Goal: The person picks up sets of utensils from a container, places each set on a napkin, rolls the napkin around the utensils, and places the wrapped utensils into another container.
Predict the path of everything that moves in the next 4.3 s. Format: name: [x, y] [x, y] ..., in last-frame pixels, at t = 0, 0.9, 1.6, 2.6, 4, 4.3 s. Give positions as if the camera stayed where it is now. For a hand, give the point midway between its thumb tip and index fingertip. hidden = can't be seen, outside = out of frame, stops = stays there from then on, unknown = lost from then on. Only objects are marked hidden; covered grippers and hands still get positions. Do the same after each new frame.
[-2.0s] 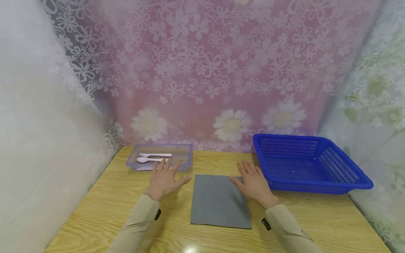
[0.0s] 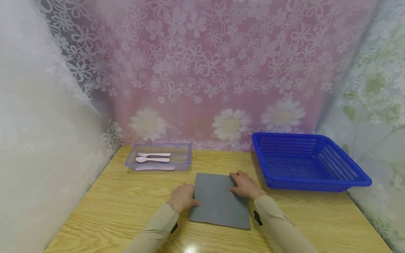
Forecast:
left hand: [201, 202] [199, 193] [197, 193] [198, 193] [166, 175] [155, 168]
right hand: [234, 181] [247, 192] [247, 193] [246, 194] [206, 174] [197, 173]

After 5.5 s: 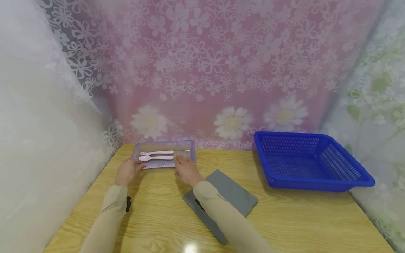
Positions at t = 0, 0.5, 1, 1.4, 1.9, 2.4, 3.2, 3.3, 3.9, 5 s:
pale pink plastic knife: [159, 166] [159, 166] [159, 166] [159, 167] hidden hidden [163, 159] [165, 158] [174, 151] [205, 158]
left hand: [149, 164] [151, 166] [151, 167] [151, 167] [150, 167] [150, 167] [151, 166] [151, 166] [149, 164] [164, 157]
right hand: [179, 165] [179, 164] [178, 166] [178, 168] [177, 167] [178, 167] [178, 159] [180, 159] [189, 158] [210, 164]

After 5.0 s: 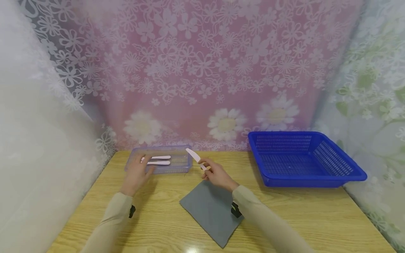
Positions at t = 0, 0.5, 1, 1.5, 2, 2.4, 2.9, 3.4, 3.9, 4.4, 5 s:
pale pink plastic knife: [199, 160] [207, 171] [212, 177] [219, 180] [215, 186] stops
left hand: [158, 162] [178, 167] [192, 184] [201, 194] [206, 202] stops
right hand: [205, 167] [208, 173] [212, 178] [218, 181] [216, 187] stops

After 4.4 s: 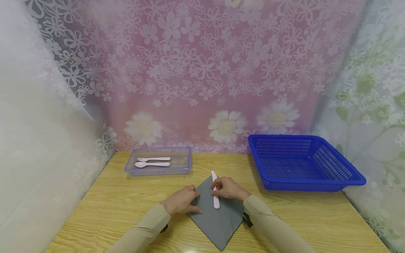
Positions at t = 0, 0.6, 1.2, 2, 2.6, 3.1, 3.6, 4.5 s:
left hand: [205, 206] [205, 203] [194, 192] [157, 167] [154, 169] [158, 166] [161, 161] [160, 165]
right hand: [215, 190] [214, 188] [198, 179] [177, 169] [175, 169] [178, 169] stops

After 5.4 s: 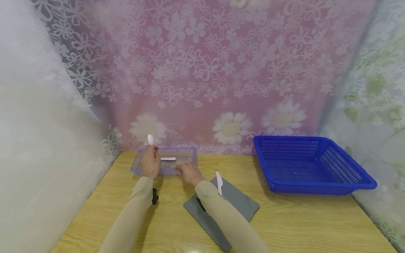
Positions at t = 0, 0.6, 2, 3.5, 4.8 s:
pale pink plastic spoon: [153, 151] [159, 149] [186, 165] [213, 190] [214, 190]
left hand: [162, 149] [167, 148] [196, 162] [219, 187] [218, 187]
right hand: [184, 169] [183, 168] [215, 166] [234, 165] [231, 169]

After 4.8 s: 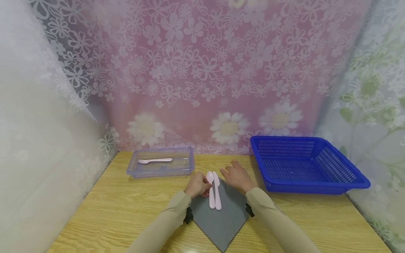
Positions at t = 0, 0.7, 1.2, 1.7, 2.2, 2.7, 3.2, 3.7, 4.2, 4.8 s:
pale pink plastic spoon: [211, 190] [212, 176] stops
pale pink plastic fork: [155, 160] [155, 160] [155, 160] [155, 160] [155, 160] [155, 160] [157, 160] [159, 162] [162, 165] [157, 157]
left hand: [216, 186] [210, 185] [195, 173] [185, 166] [176, 161] [164, 165] [165, 161] [166, 163] [166, 166] [169, 159]
right hand: [229, 168] [215, 169] [201, 169] [195, 168] [191, 170] stops

